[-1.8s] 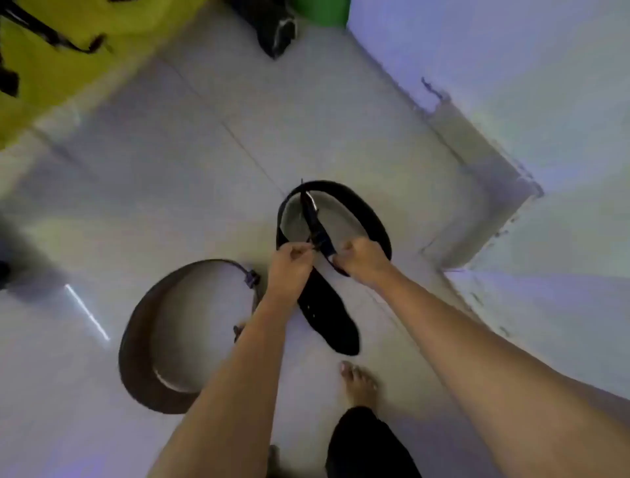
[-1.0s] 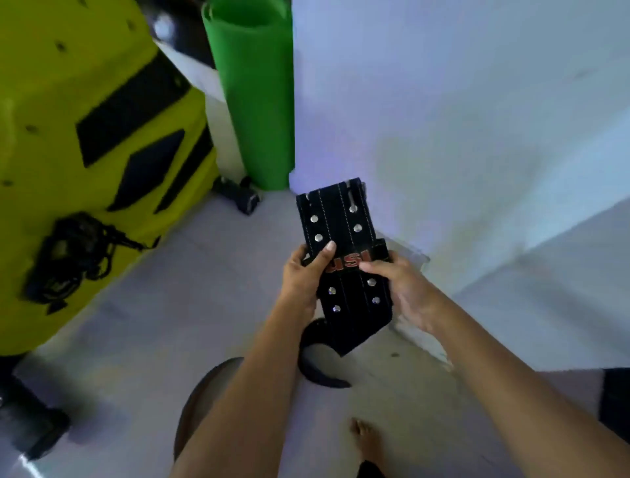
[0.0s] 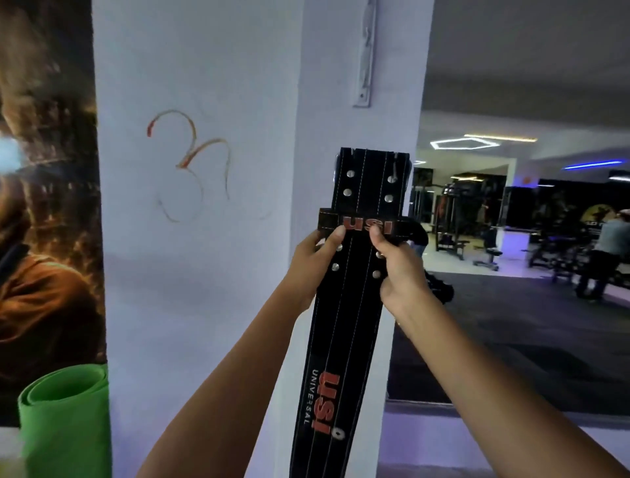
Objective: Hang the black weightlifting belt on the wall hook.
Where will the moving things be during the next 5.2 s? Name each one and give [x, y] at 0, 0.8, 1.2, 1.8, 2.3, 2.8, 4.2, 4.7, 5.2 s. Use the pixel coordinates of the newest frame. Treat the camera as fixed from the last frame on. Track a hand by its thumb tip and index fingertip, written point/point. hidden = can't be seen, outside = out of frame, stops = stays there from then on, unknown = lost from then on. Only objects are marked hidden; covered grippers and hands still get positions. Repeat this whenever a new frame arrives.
black USI weightlifting belt: [343, 335] [417, 325] [416, 332] [431, 336] [433, 343] [423, 346] [389, 338] [379, 305] [362, 230]
left hand: [343, 230]/[350, 235] [409, 288]/[415, 288] [415, 360]/[418, 357] [428, 325]/[430, 328] [443, 195]/[443, 196] [430, 201]/[426, 200] [375, 134]/[387, 164] [341, 127]/[358, 135] [349, 90]/[360, 87]
right hand: [366, 225]/[368, 231] [431, 198]/[437, 196] [451, 194]/[457, 200] [462, 198]/[462, 200] [433, 297]/[436, 278] [426, 368]/[423, 341] [422, 184]/[429, 169] [406, 158]/[404, 136] [408, 85]/[394, 89]

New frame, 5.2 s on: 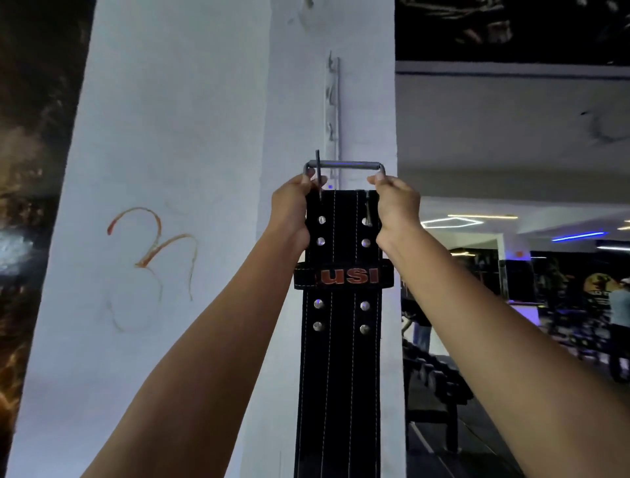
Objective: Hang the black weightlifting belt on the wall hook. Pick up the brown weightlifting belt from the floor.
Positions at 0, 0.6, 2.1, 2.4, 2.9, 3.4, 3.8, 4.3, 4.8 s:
black USI weightlifting belt: [340, 355] [337, 308] outside stops
left hand: [310, 179]/[323, 176] [312, 169]/[315, 181] outside unknown
right hand: [379, 172]/[363, 177] [360, 172]/[354, 185] outside outside unknown

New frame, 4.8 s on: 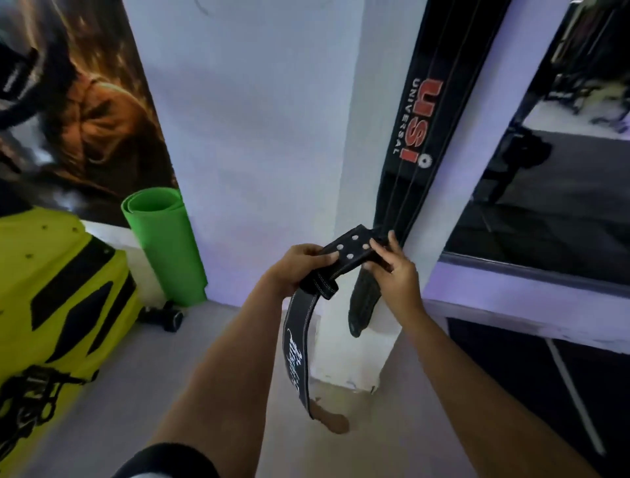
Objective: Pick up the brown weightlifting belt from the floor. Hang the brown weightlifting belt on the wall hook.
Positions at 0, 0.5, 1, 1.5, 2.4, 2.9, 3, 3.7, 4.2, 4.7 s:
brown-lined Rishi Fitness belt: [298, 335] [374, 327] [417, 310] [446, 264] [484, 218] [502, 184] [508, 176] [496, 187] [514, 183] [513, 162]
left hand: [338, 259]/[331, 264] [424, 207]/[413, 209] [470, 122]/[458, 133] outside/[537, 9] [542, 114]/[540, 129] [550, 114]/[546, 118] [547, 123]/[535, 123] outside outside outside
right hand: [363, 265]/[369, 241] [447, 202]/[464, 189] [493, 114]/[491, 117] [552, 60]/[544, 47] outside outside outside outside [601, 112]/[603, 91] [610, 107]/[598, 85]

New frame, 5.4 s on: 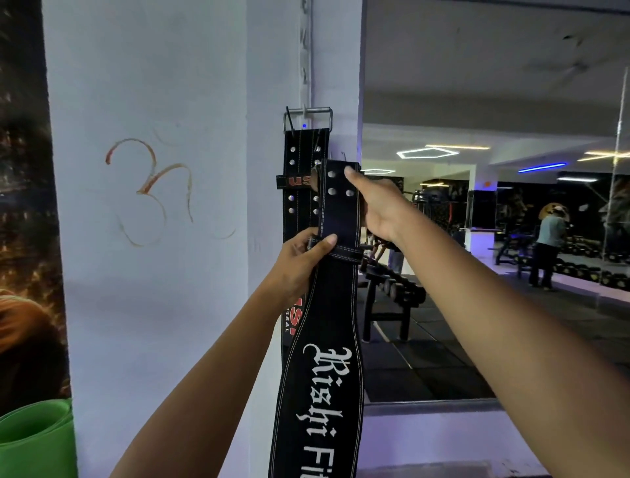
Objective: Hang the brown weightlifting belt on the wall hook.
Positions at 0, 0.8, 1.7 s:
brown-lined Rishi Fitness belt: [323, 360] [328, 348] [301, 206]
left hand: [334, 238]/[340, 234] [295, 171]/[302, 179] [296, 64]/[298, 73]
right hand: [335, 164]/[338, 181] [315, 193]/[337, 173] [319, 66]/[312, 74]

